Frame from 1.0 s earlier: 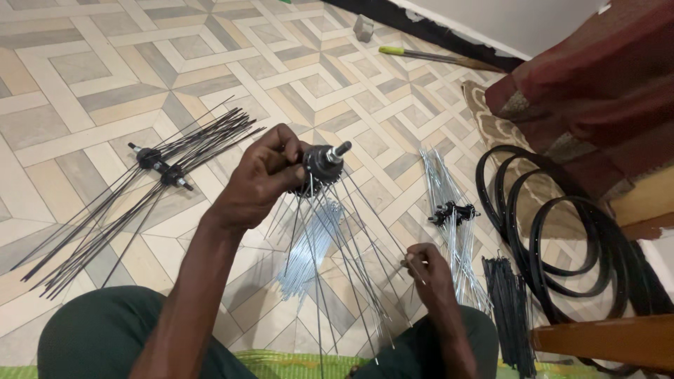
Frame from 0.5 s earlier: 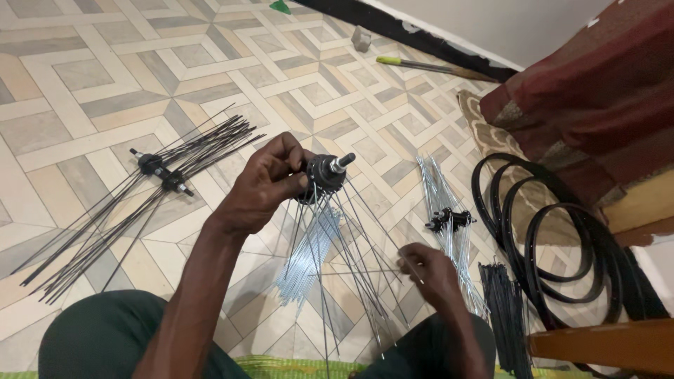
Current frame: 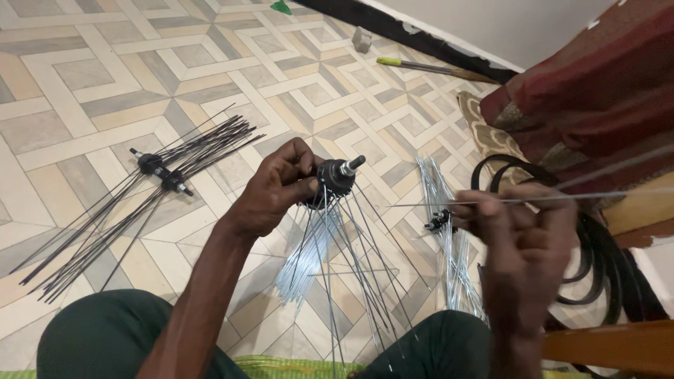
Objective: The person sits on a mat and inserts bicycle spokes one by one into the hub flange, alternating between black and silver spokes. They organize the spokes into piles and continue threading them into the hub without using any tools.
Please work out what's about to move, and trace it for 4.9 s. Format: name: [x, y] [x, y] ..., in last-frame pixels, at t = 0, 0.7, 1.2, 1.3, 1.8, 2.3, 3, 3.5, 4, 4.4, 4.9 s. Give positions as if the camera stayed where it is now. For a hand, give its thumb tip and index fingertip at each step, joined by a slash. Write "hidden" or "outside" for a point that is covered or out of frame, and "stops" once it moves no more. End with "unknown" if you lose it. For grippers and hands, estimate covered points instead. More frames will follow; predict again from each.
black bicycle hub with silver spokes: [333, 179] [339, 182] [341, 183] [342, 184] [346, 180] [348, 182] [348, 185] [349, 184] [352, 186] [357, 202] [367, 231]
silver spoke: [505, 200] [448, 193] [418, 198] [409, 189] hidden hidden hidden hidden hidden hidden hidden
silver spoke: [553, 188] [450, 187] [460, 199] [462, 201] [473, 213] [450, 213] [444, 208] [444, 217] [363, 210] hidden hidden
left hand: [321, 185]/[302, 170] [326, 189]/[310, 174] [328, 190]/[312, 174] [330, 190]/[314, 175] [333, 190]/[316, 174] [336, 191]/[319, 174] [337, 194]/[320, 179] [337, 193]/[320, 178] [337, 196]/[322, 181] [338, 206]/[331, 191] [353, 229]/[358, 219]
right hand: [490, 197]/[504, 189] [405, 201]/[420, 189] [393, 205]/[394, 198] [395, 208]/[395, 204] [421, 204]/[436, 199] [402, 207]/[412, 204] [406, 205]/[409, 204] [400, 211]/[405, 211] [392, 220]/[437, 191] [432, 222]/[425, 197] [417, 204]/[372, 206]

